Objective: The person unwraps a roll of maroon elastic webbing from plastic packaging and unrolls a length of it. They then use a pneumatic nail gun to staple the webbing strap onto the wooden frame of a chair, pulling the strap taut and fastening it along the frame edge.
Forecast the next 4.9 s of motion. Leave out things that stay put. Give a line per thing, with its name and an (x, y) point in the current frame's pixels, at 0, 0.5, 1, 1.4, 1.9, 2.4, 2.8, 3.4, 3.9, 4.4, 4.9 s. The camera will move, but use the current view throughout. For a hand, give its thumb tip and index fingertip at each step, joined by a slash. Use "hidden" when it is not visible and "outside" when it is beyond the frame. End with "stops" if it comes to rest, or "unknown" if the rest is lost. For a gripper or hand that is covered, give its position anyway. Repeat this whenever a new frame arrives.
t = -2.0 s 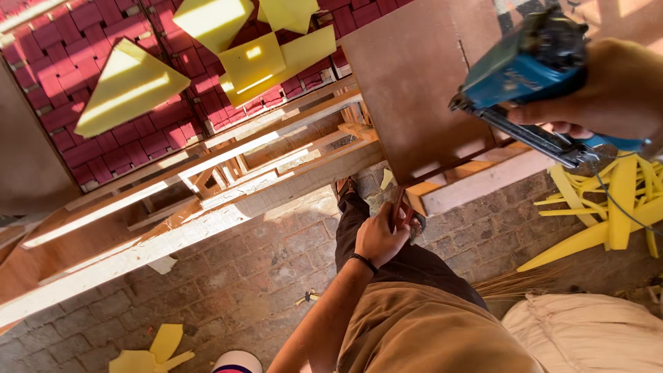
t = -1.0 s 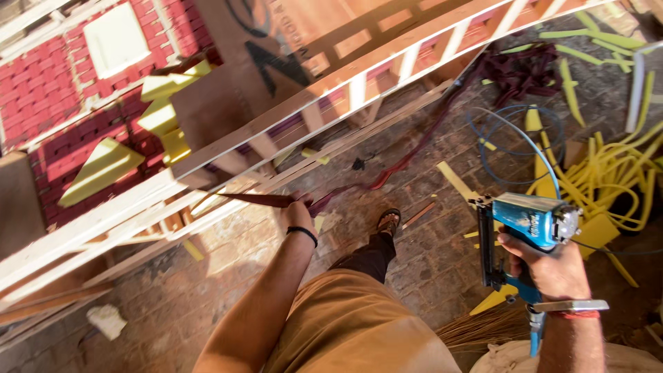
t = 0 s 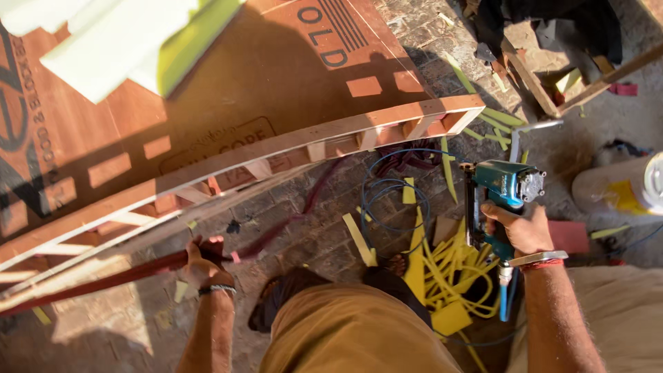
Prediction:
blue pneumatic staple gun: (502, 192) (513, 127) (472, 102) (461, 87) (475, 72) (474, 101) (465, 133) (456, 137) (455, 142) (463, 137) (537, 126)
maroon elastic webbing strap: (202, 254) (269, 247) (347, 193) (411, 147) (418, 116) (401, 119) (406, 115) (405, 111) (408, 112) (415, 113) (432, 141)
left hand: (189, 240)/(202, 233) (221, 277)/(237, 262) (335, 199)/(353, 196) (416, 147)/(434, 136) (430, 111)/(453, 102) (406, 99)/(410, 92) (414, 96)/(417, 91) (412, 92)/(413, 86) (418, 92)/(418, 87) (435, 103)/(431, 101) (406, 143)/(388, 123)
right hand: (482, 207)/(486, 205) (513, 145)/(507, 135) (483, 110)/(464, 91) (464, 98)/(472, 93) (472, 83)/(474, 78) (499, 114)/(477, 101) (488, 141)/(462, 118) (480, 145)/(457, 119) (479, 148)/(453, 122) (487, 147)/(466, 119) (530, 145)/(534, 143)

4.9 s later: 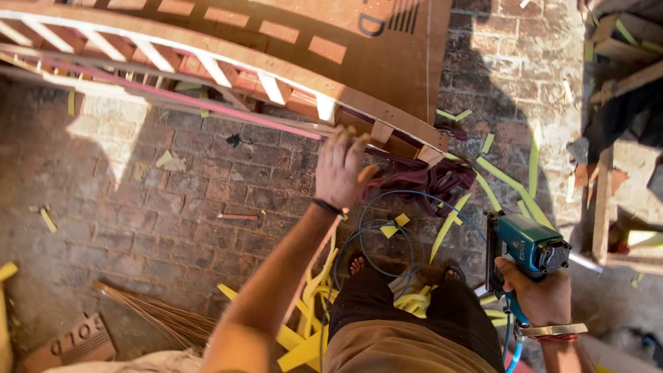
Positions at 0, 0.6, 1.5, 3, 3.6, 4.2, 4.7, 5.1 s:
blue pneumatic staple gun: (523, 249) (411, 245) (352, 197) (309, 175) (308, 174) (270, 162) (265, 162) (259, 167)
left hand: (375, 167)/(364, 134) (364, 152)/(391, 110) (360, 160)/(386, 123) (315, 138)/(337, 106) (311, 139)/(336, 110) (268, 122)/(282, 85) (269, 125)/(283, 89) (238, 122)/(254, 96)
right hand: (500, 262)/(506, 264) (389, 246)/(396, 246) (337, 186)/(345, 179) (293, 167)/(303, 161) (292, 165)/(302, 163) (253, 154)/(265, 151) (247, 151)/(258, 147) (242, 156)/(253, 152)

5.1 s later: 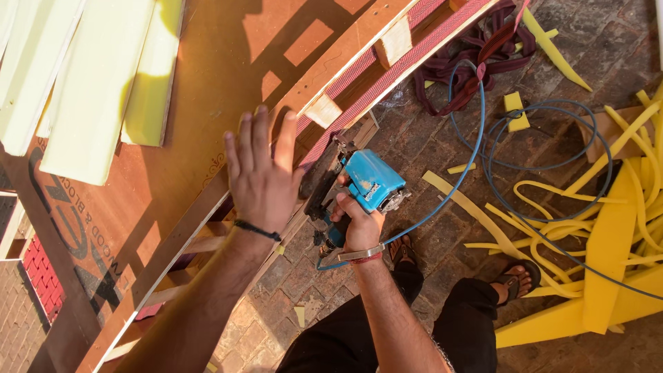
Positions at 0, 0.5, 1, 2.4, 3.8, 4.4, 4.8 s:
blue pneumatic staple gun: (365, 183) (322, 216) (313, 220) (262, 276) (238, 314) (231, 328) (209, 354)
left hand: (301, 172)/(282, 113) (271, 195)/(237, 149) (271, 194)/(236, 148) (221, 253)/(183, 222) (184, 302)/(145, 278) (162, 335)/(124, 311) (151, 350)/(104, 330)
right hand: (341, 195)/(342, 182) (304, 230)/(305, 214) (291, 232)/(293, 220) (240, 289)/(242, 273) (215, 327)/(219, 310) (212, 339)/(216, 324) (192, 367)/(195, 349)

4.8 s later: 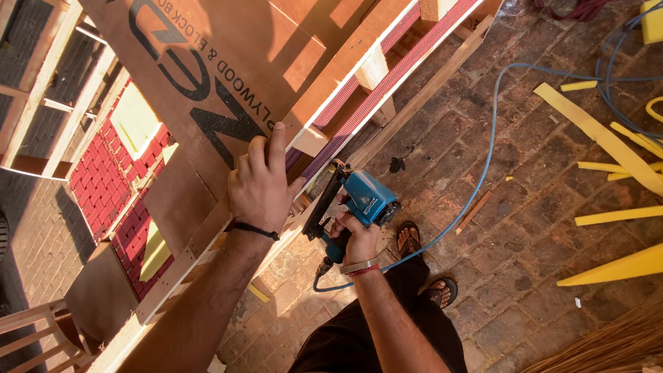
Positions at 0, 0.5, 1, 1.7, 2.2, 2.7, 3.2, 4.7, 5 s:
blue pneumatic staple gun: (359, 201) (351, 197) (350, 214) (289, 280) (314, 240) (311, 234) (282, 279) outside outside
left hand: (300, 183)/(276, 123) (298, 181)/(274, 123) (298, 182)/(275, 119) (270, 232)/(258, 221) (258, 227)/(252, 221) (261, 224)/(256, 220) (254, 234)/(257, 194) (254, 246)/(252, 208) (380, 259)/(380, 235)
right hand: (341, 212)/(339, 197) (328, 209)/(327, 196) (326, 225)/(326, 212) (273, 289)/(275, 271) (295, 248)/(294, 233) (289, 244)/(290, 230) (263, 289)/(266, 277) outside outside

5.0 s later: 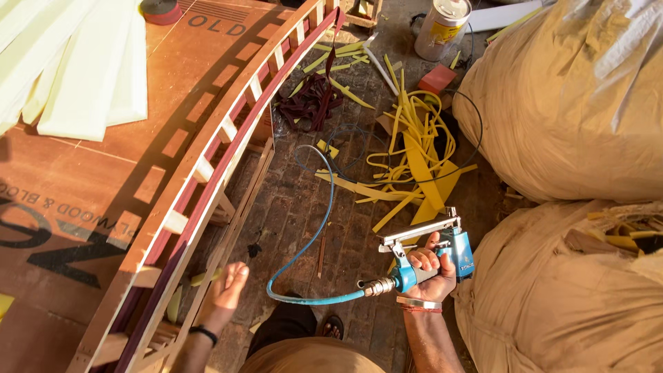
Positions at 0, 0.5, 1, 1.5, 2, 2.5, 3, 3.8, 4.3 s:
blue pneumatic staple gun: (440, 254) (489, 141) (500, 93) outside outside outside outside outside outside
blue air hose: (321, 228) (333, 153) (399, 61) (356, 68) (346, 56) (341, 74) stops
left hand: (244, 268)/(241, 263) (341, 147)/(343, 142) (406, 29)/(419, 18) outside outside outside outside outside outside
right hand: (447, 256)/(435, 237) (497, 148)/(486, 135) (506, 96)/(502, 89) outside outside outside outside outside outside

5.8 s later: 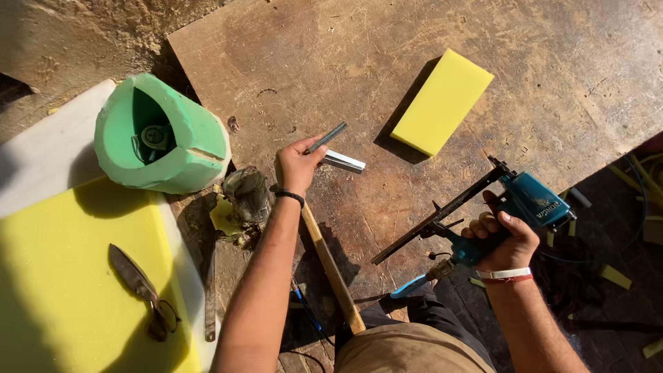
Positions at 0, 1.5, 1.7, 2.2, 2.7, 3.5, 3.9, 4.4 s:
blue pneumatic staple gun: (518, 207) (642, 307) outside outside outside outside outside outside
metal staple strip: (326, 138) (555, 229) (627, 267) outside outside hidden hidden hidden
metal staple strip: (345, 161) (391, 192) (391, 192) hidden hidden hidden hidden hidden
left hand: (320, 144)/(314, 133) (547, 238)/(550, 236) (625, 283)/(618, 271) outside outside outside outside outside
right hand: (506, 215)/(486, 196) (632, 320)/(611, 285) outside/(661, 332) outside outside outside outside outside

